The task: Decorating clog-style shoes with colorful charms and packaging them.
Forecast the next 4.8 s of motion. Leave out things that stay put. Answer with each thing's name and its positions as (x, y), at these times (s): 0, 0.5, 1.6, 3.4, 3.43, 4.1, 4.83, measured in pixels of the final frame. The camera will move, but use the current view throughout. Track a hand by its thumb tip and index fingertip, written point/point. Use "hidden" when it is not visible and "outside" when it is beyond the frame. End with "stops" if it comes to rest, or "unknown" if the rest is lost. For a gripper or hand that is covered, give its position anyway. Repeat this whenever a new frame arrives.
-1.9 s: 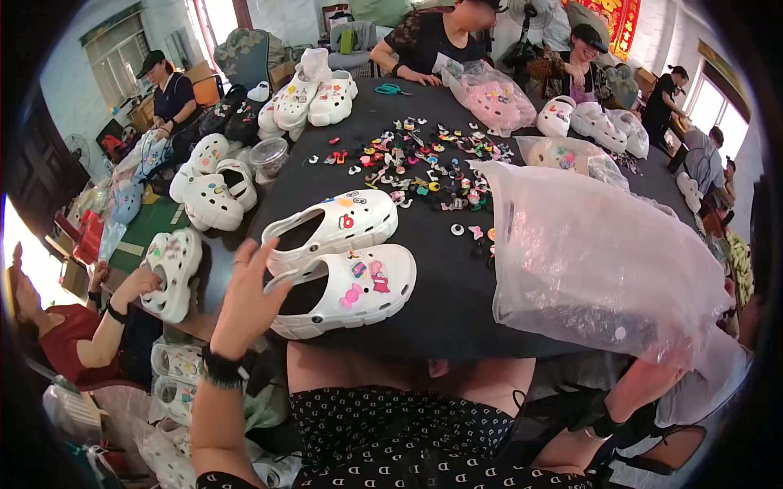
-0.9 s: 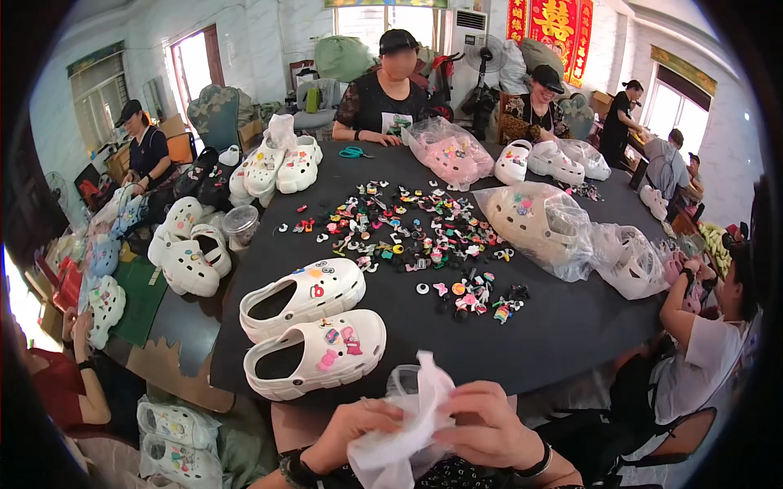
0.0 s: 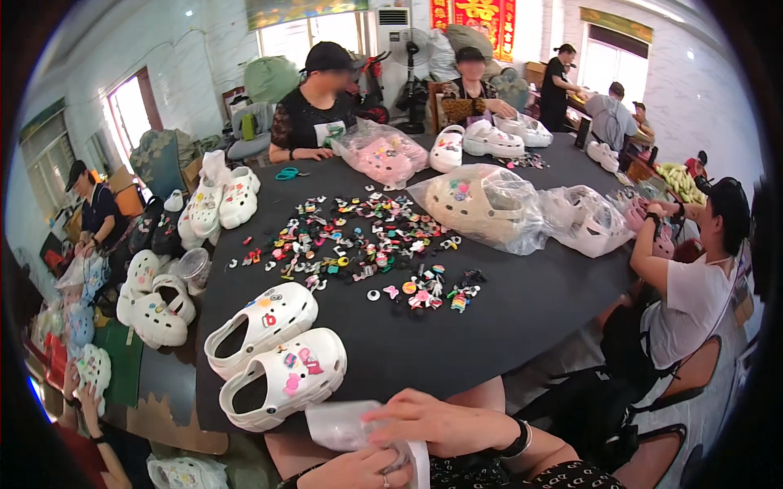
translucent plastic bag with white paper: (361, 430) (394, 391) (324, 408) (227, 335) stops
left hand: outside/(403, 484) (359, 452)/(348, 415) (325, 433)/(295, 400) (212, 359)/(230, 348) (211, 356)/(229, 346) (215, 340)/(242, 292) (224, 342)/(238, 314)
right hand: (410, 438)/(370, 426) (439, 397)/(437, 381) (353, 459)/(332, 436) (427, 364)/(420, 356) (427, 365)/(420, 356) (425, 372)/(419, 358) (426, 374)/(418, 359)

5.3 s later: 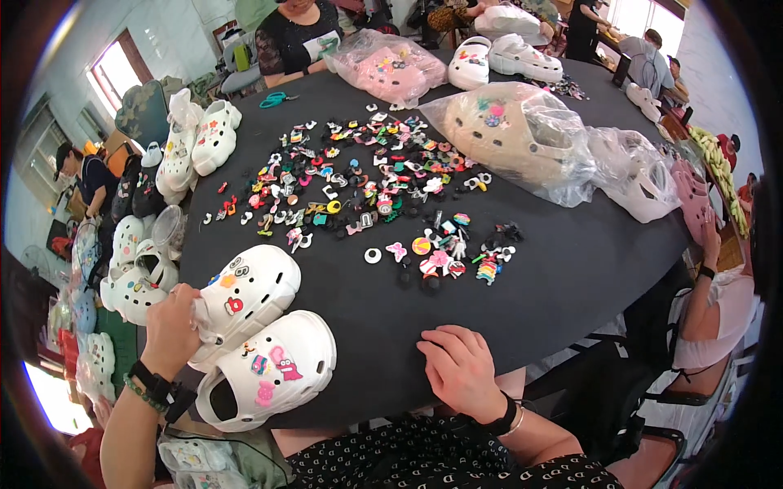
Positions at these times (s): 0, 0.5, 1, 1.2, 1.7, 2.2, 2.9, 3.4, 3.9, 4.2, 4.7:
translucent plastic bag with white paper: (203, 318) (198, 317) (199, 324) (199, 322) (205, 325) (199, 313) (184, 316) stops
white clog with pink charms: (268, 369) (268, 369) (268, 369) (268, 369) (268, 369) (268, 369) (269, 370) (273, 371) (274, 382) (269, 384) (277, 383)
left hand: (192, 318)/(192, 298) (182, 320)/(191, 279) (190, 353)/(188, 319) (194, 343)/(187, 326) (204, 332)/(193, 321) (206, 355)/(187, 310) (243, 362)/(248, 361) (269, 359)/(276, 346) (285, 399)/(286, 373) (285, 407)/(282, 379) (292, 410)/(277, 373)
right hand: (433, 359)/(424, 345) (427, 357)/(424, 342) (427, 357)/(422, 345) (428, 358)/(422, 345) (428, 359)/(423, 344) (436, 353)/(430, 339) (461, 264)/(459, 254) (458, 265)/(462, 254) (466, 267)/(467, 253) (445, 260)/(450, 249) (425, 266)/(429, 248)

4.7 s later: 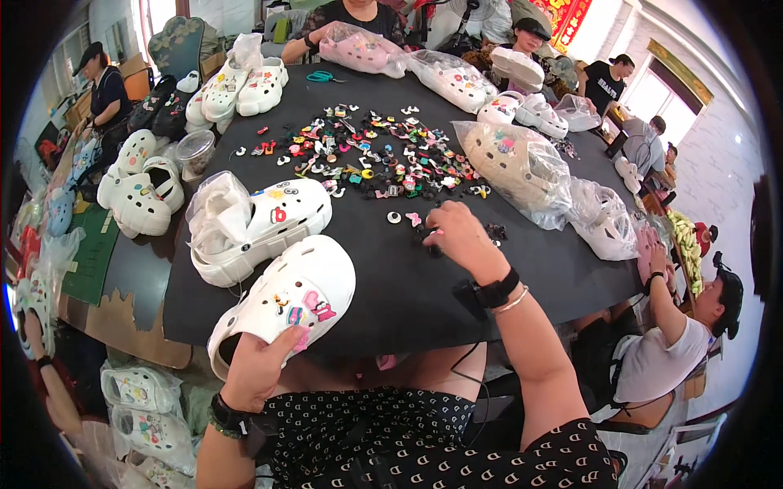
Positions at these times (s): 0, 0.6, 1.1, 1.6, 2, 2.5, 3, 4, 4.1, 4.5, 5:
translucent plastic bag with white paper: (220, 213) (220, 213) (220, 213) (220, 213) (220, 213) (220, 213) (220, 213) (231, 193) (231, 203) (220, 216) (221, 209)
white clog with pink charms: (288, 303) (282, 305) (277, 312) (279, 316) (278, 331) (279, 323) (294, 302) (293, 272) stops
small colorful shoe charm: hidden (416, 232) (314, 290) hidden hidden hidden (322, 230) stops
left hand: (299, 331)/(286, 297) (299, 329)/(289, 298) (311, 332)/(302, 296) (317, 346)/(309, 314) (324, 356)/(310, 316) (327, 356)/(314, 312) (284, 321)/(269, 304) (225, 209)/(229, 188) (221, 219)/(227, 210) (216, 247)/(227, 234) (196, 223)/(211, 191)
right hand: (429, 240)/(437, 226) (420, 228)/(418, 228) (328, 292)/(316, 281) (324, 307)/(322, 300) (327, 304)/(293, 275) (338, 308)/(312, 277) (363, 302)/(359, 262) (396, 300)/(402, 282) (393, 303)/(399, 284) (387, 304)/(393, 286) (387, 305)/(392, 287)

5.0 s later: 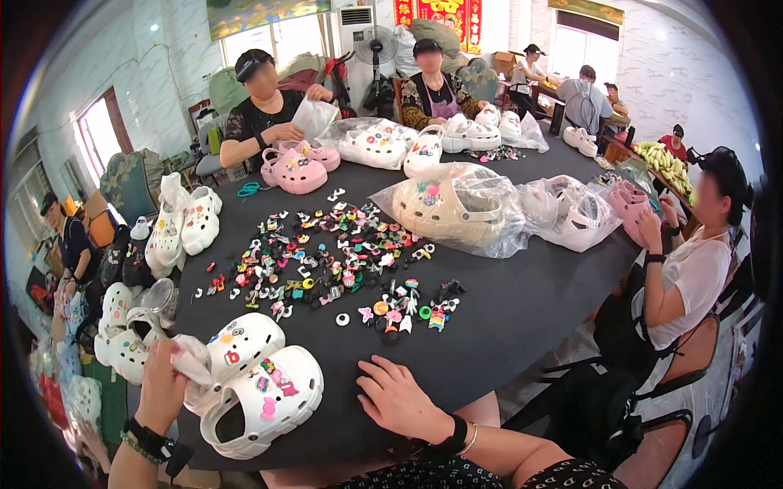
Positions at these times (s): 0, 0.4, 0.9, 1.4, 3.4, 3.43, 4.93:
translucent plastic bag with white paper: (192, 359) (210, 362) (203, 364) (197, 366) hidden hidden hidden
white clog with red and eye charms: (235, 352) (235, 352) (235, 352) (235, 352) (122, 403) (121, 405) (131, 401)
white clog with pink charms: (263, 401) (263, 401) (263, 401) (263, 401) (111, 430) (109, 432) (126, 433)
left hand: (177, 376)/(177, 348) (202, 364)/(211, 344) (211, 348)/(209, 337) (194, 387)/(171, 358) (125, 426)/(120, 425) (133, 427)/(126, 423) (287, 409)/(272, 391)

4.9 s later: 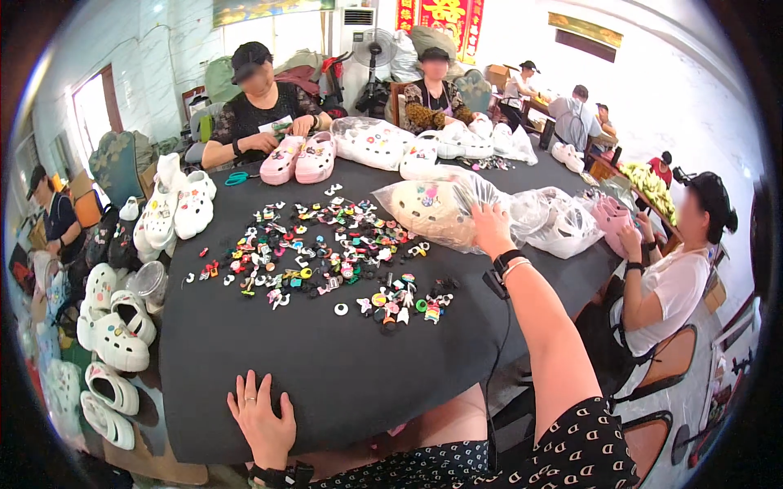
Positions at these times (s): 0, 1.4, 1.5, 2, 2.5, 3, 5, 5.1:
pair of beige clogs: (445, 209) (303, 397) (306, 395) (294, 385) (271, 389) (275, 386) (276, 395) (275, 394)
clear plastic shoe bag: (448, 211) (310, 404) (312, 401) (296, 400) (267, 407) (269, 402) (259, 399) (261, 399)
left hand: (281, 399)/(266, 380) (227, 436)/(229, 411) (227, 433)/(227, 408) (197, 388)/(190, 370) (212, 468)/(202, 464) (232, 433)/(200, 400) (257, 404)/(240, 366) (257, 405)/(241, 367)
right hand: (477, 237)/(476, 213) (281, 333)/(286, 309) (335, 346)/(335, 320) (374, 423)/(379, 363) (322, 478)/(330, 408) (370, 403)/(361, 385) (365, 383)/(363, 360) (368, 384)/(364, 360)

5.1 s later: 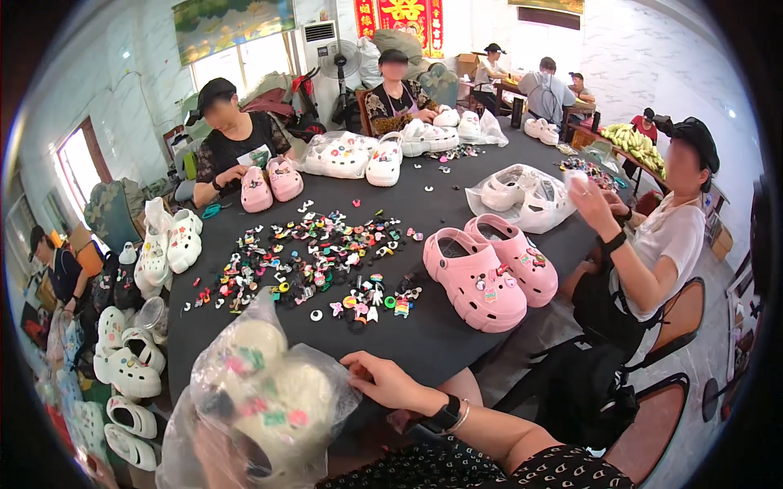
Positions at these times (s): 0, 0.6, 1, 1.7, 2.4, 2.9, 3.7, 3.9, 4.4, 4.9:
pair of beige clogs: (263, 397) (298, 430) (295, 436) (297, 442) (248, 421) (239, 373) stops
clear plastic shoe bag: (253, 403) (280, 427) (294, 418) (311, 444) (449, 367) (450, 370) (365, 429) (352, 439) (331, 478) (338, 435)
left hand: (246, 407)/(227, 372) (267, 430)/(260, 396) (279, 440)/(279, 407) (287, 488)/(294, 460) (240, 457)/(237, 435) (217, 402)/(206, 377) (356, 456)/(326, 430) (347, 474)/(331, 449) (301, 481)/(294, 479) (347, 482)/(358, 441)
right hand: (348, 381)/(341, 359) (357, 402)/(341, 367) (382, 359)/(383, 350) (390, 358)/(386, 347) (523, 281)/(516, 262) (597, 311)/(578, 280) outside (383, 445)/(393, 428) outside/(338, 474) (345, 454)/(323, 437)

